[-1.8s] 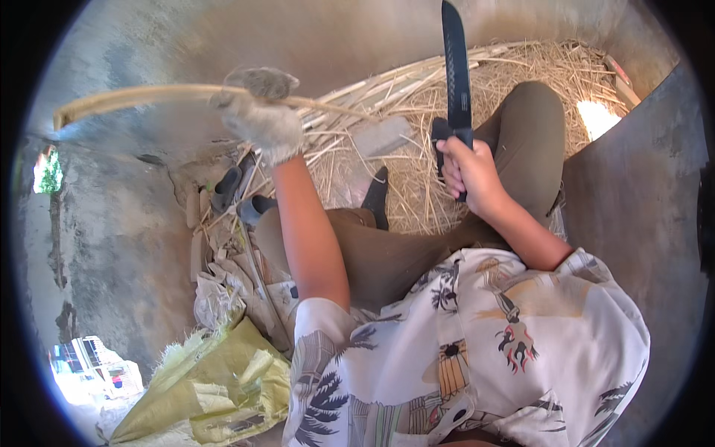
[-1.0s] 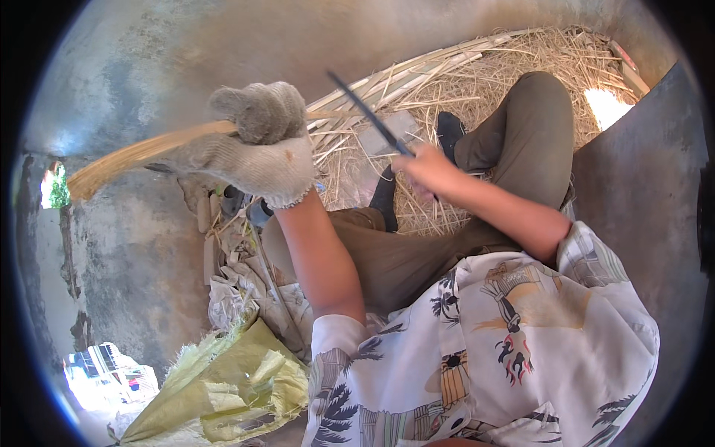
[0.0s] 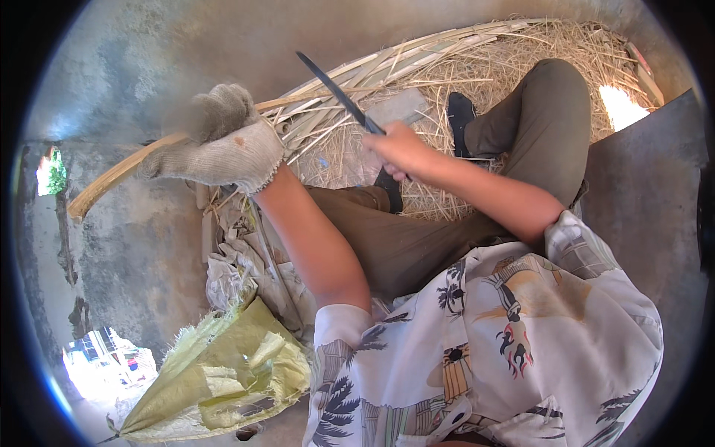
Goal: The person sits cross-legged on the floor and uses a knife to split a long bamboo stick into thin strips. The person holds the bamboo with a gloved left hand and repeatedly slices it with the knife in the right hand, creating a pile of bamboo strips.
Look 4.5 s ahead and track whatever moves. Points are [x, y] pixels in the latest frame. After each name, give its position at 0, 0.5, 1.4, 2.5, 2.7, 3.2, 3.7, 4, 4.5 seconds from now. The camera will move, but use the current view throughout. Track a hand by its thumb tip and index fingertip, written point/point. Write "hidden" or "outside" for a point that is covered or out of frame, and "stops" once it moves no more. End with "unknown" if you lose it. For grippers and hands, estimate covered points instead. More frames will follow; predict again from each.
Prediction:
black knife: [352, 108] [369, 101] [373, 100] [372, 71] [382, 116] [385, 124] [380, 104] [458, 3] [373, 33]
long bamboo strip: [179, 136] [178, 140] [187, 140] [168, 149] [167, 146] [164, 142] [198, 128] stops
left hand: [142, 192]/[202, 138] [148, 198]/[207, 141] [151, 192]/[207, 128] [149, 196]/[209, 142] [158, 199]/[211, 140] [156, 183]/[211, 113] [157, 183]/[222, 128] stops
right hand: [364, 140]/[377, 151] [379, 128]/[389, 133] [390, 132]/[400, 137] [385, 99]/[399, 108] [398, 120]/[403, 126] [415, 122]/[420, 135] [399, 117]/[410, 128] [421, 36]/[428, 60] [376, 72]/[405, 89]

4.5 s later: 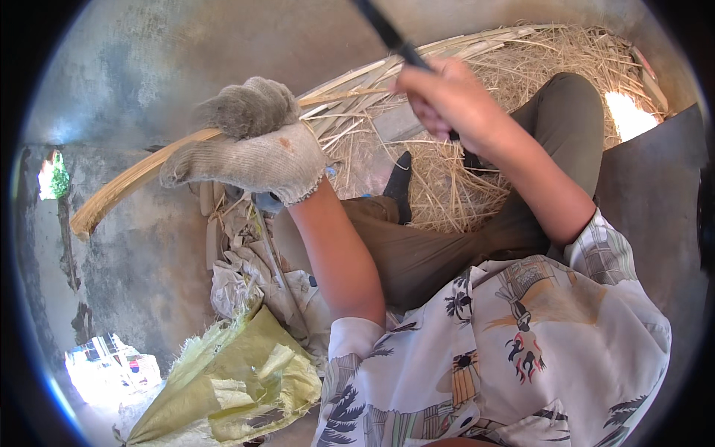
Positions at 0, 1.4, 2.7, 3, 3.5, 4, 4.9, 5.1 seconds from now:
black knife: [393, 40] [380, 117] [413, 137] [412, 129] [417, 129] [407, 118] [414, 129] [435, 125]
long bamboo strip: [208, 134] [282, 117] [275, 118] [293, 99] [301, 88] [308, 57] [333, 42] [317, 57]
left hand: [163, 196]/[237, 139] [134, 252]/[216, 194] [115, 205]/[185, 161] [174, 122]/[222, 94] [180, 122]/[243, 98] [196, 49]/[256, 52] [221, 11]/[279, 30] [206, 32]/[262, 50]
right hand: [396, 82]/[426, 101] [408, 141]/[416, 144] [416, 151]/[420, 157] [415, 145]/[422, 158] [420, 139]/[429, 150] [414, 123]/[416, 134] [425, 141]/[429, 148] [433, 140]/[437, 151]

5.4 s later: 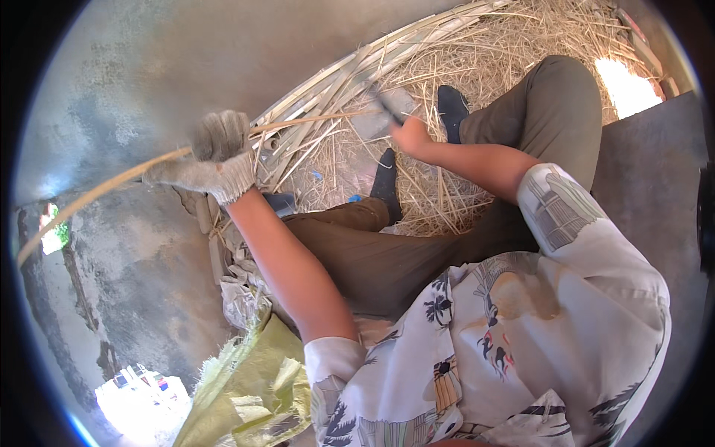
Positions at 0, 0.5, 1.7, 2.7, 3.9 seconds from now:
black knife: [387, 107] [404, 132] [390, 100] [392, 82] [380, 107]
long bamboo strip: [255, 130] [256, 118] [246, 124] [268, 119] [251, 125]
left hand: [147, 191]/[202, 162] [142, 181]/[200, 145] [140, 159]/[184, 129] [157, 146]/[184, 126] [153, 175]/[191, 134]
right hand: [391, 121]/[398, 131] [405, 141]/[417, 143] [391, 100]/[400, 101] [395, 104]/[404, 114] [389, 131]/[398, 135]

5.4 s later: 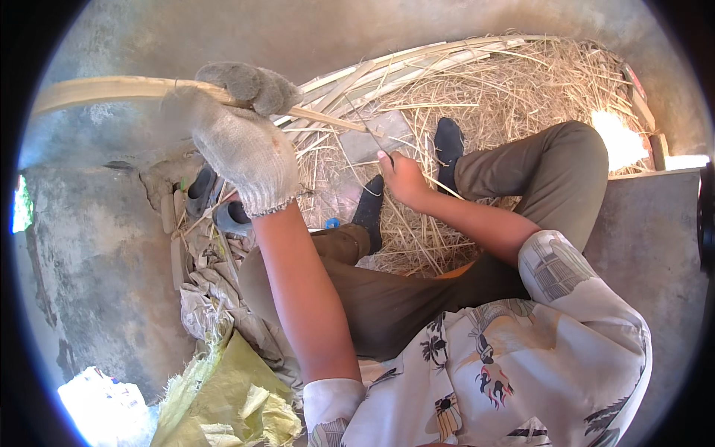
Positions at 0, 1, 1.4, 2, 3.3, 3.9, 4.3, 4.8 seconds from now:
black knife: [378, 143] [375, 117] [399, 156] [377, 93] [459, 131] [380, 123] [421, 173] [391, 142]
long bamboo strip: [218, 94] [214, 100] [198, 106] [205, 98] [201, 110] [196, 121] [210, 111] [223, 130]
left hand: [176, 105]/[189, 93] [142, 138]/[232, 112] [135, 146]/[224, 113] [134, 135]/[228, 107] [139, 148]/[217, 102] [134, 143]/[217, 104] [163, 122]/[203, 96] [158, 114]/[194, 94]
right hand: [382, 154]/[391, 167] [378, 136]/[387, 148] [403, 172]/[414, 173] [381, 126]/[386, 133] [408, 126]/[404, 135] [385, 139]/[394, 151] [418, 184]/[428, 196] [401, 151]/[408, 156]

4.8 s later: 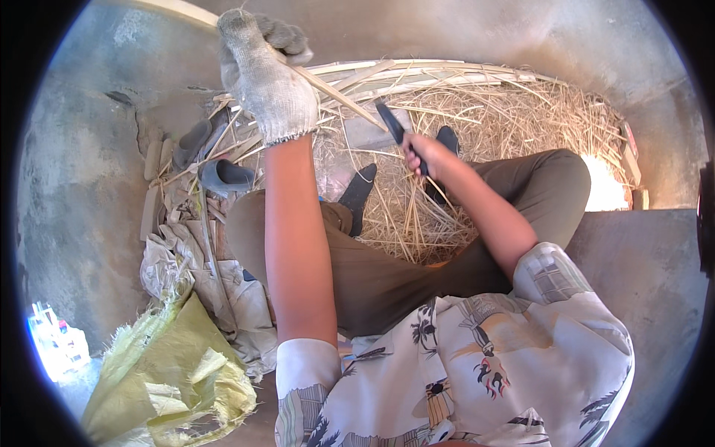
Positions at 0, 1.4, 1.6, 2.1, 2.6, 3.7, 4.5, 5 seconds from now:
black knife: [399, 133] [404, 147] [401, 150] [403, 149] [373, 155] [436, 89] [358, 126] [402, 90]
long bamboo strip: [279, 58] [204, 100] [204, 102] [196, 108] [188, 91] [204, 99] [194, 118] [197, 115]
left hand: [235, 16]/[262, 20] [91, 142]/[143, 67] [81, 158]/[139, 67] [90, 208]/[244, 120] [112, 143]/[245, 102] [146, 143]/[264, 104] [135, 158]/[226, 111] [135, 154]/[226, 110]
right hand: [405, 144]/[411, 150] [405, 169]/[406, 179] [403, 171]/[402, 181] [405, 167]/[413, 182] [382, 208]/[389, 215] [428, 147]/[431, 177] [376, 169]/[388, 190] [404, 146]/[409, 165]

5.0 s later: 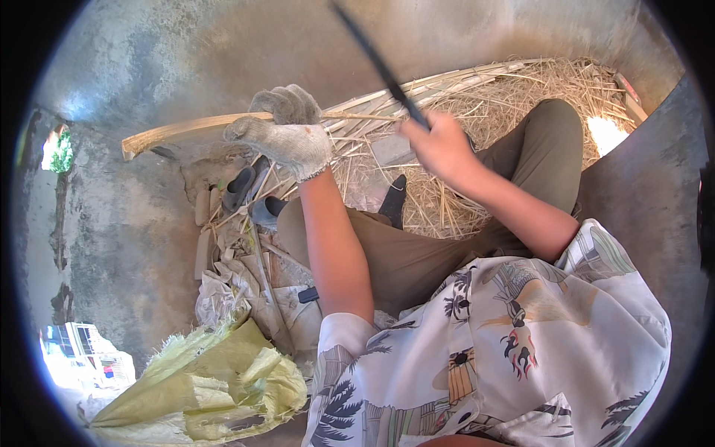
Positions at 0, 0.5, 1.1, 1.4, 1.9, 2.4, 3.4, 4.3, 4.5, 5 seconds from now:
black knife: [393, 87] [399, 55] [420, 135] [477, 48] [490, 91] [455, 53] [396, 66] [498, 83] [524, 82] [503, 74]
long bamboo strip: [259, 116] [257, 122] [258, 121] [298, 115] [242, 104] [287, 102] [305, 109] [382, 120] [409, 86] [462, 69]
left hand: [217, 139]/[278, 116] [219, 141]/[264, 105] [185, 153]/[233, 116] [172, 164]/[242, 132] [196, 132]/[254, 112] [227, 97]/[224, 97] [193, 167]/[251, 133] [209, 232]/[253, 234] [277, 123]/[302, 123] [460, 66]/[433, 51]
right hand: [406, 125]/[415, 141] [400, 99]/[406, 119] [423, 152]/[431, 163] [430, 79]/[432, 102] [434, 127]/[439, 147] [410, 117]/[414, 133] [395, 121]/[408, 139] [478, 71]/[466, 79] [497, 70]/[493, 73] [470, 79]/[454, 71]

